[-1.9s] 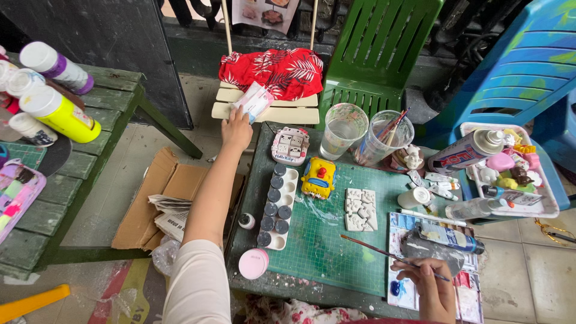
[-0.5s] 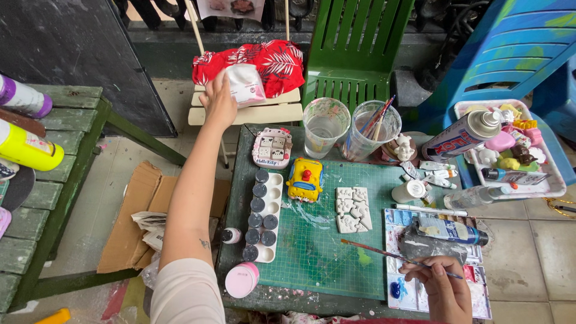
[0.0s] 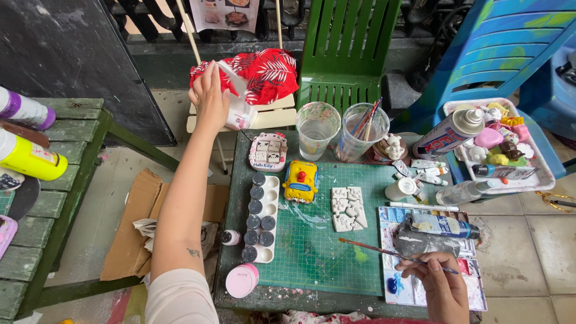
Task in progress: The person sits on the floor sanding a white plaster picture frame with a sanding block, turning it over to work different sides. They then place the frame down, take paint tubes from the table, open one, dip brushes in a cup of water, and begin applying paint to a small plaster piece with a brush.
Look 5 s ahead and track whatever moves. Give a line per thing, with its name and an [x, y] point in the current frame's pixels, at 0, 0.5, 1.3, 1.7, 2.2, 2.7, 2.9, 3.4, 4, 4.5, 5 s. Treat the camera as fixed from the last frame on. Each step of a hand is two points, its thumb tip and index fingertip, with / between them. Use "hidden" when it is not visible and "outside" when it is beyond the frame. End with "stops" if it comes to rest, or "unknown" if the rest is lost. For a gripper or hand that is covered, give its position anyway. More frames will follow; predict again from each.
white tissue: [232, 81] [285, 182] [335, 257] [329, 265] [326, 290] [325, 320] [298, 313] [316, 307] [281, 304] [300, 301] [298, 270]
thin dark-handled paintbrush: [399, 256] [406, 257] outside outside outside outside outside outside outside outside [516, 241]
left hand: [228, 94]/[215, 63] [234, 199]/[238, 185] [291, 257]/[309, 238] [296, 251]/[315, 242] [290, 254]/[297, 240] [315, 277]/[319, 286] [278, 281]/[292, 294] [294, 294]/[320, 294] [260, 294]/[286, 273] [296, 288]/[304, 295] [303, 208]/[308, 220]
right hand: [435, 260]/[424, 258] [429, 266]/[418, 257] outside outside outside outside outside outside outside outside [448, 144]/[450, 143]

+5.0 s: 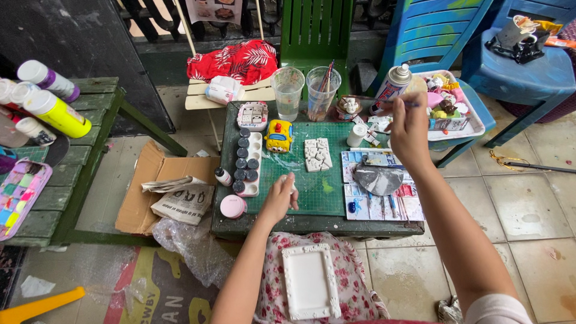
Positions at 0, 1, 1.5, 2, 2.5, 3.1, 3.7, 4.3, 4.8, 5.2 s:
white tissue: [284, 224] [283, 190] [282, 190] [284, 189] stops
thin dark-handled paintbrush: [387, 102] [324, 73] [327, 61] [331, 59] [319, 84] [319, 84] [319, 84] [319, 84] hidden hidden
red-handled paintbrush: [326, 79] [326, 79] [326, 79] [326, 79] [326, 79] [334, 67] [342, 59] [324, 79] stops
wooden-handled paintbrush: hidden hidden [323, 91] [323, 91] hidden hidden [341, 71] [346, 63] stops
left hand: [288, 176]/[293, 188] [285, 188]/[290, 192] [284, 186]/[290, 191] [285, 183]/[291, 189] [288, 186]/[293, 191] [287, 183]/[293, 188] stops
right hand: [396, 103]/[398, 102] [333, 74]/[337, 71] [357, 44]/[361, 50] [353, 56]/[355, 48] [318, 84]/[328, 79] [338, 58]/[344, 60] [352, 55]/[358, 51] [358, 45]/[362, 44] [365, 36]/[366, 35] unknown

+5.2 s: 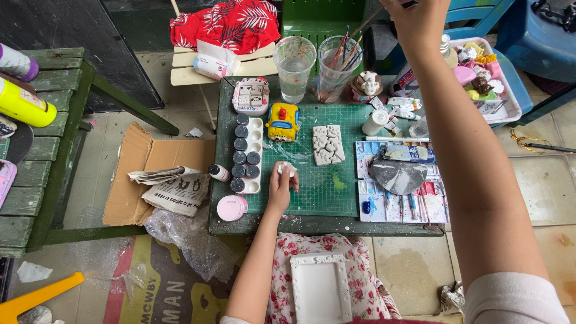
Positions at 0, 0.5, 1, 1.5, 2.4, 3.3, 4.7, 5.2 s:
white tissue: [285, 168] [286, 168] [288, 172] [288, 171] [284, 167] [294, 177] [293, 198] [304, 210]
thin blue paintbrush: [346, 42] [346, 42] [349, 50] [352, 58] [358, 37] [338, 205] [313, 229] [314, 203]
left hand: [288, 164]/[294, 168] [287, 164]/[293, 168] [288, 167]/[295, 172] [288, 167]/[295, 171] [286, 162]/[292, 163] [297, 192]/[296, 176] [292, 201]/[298, 191] [306, 215]/[311, 200]

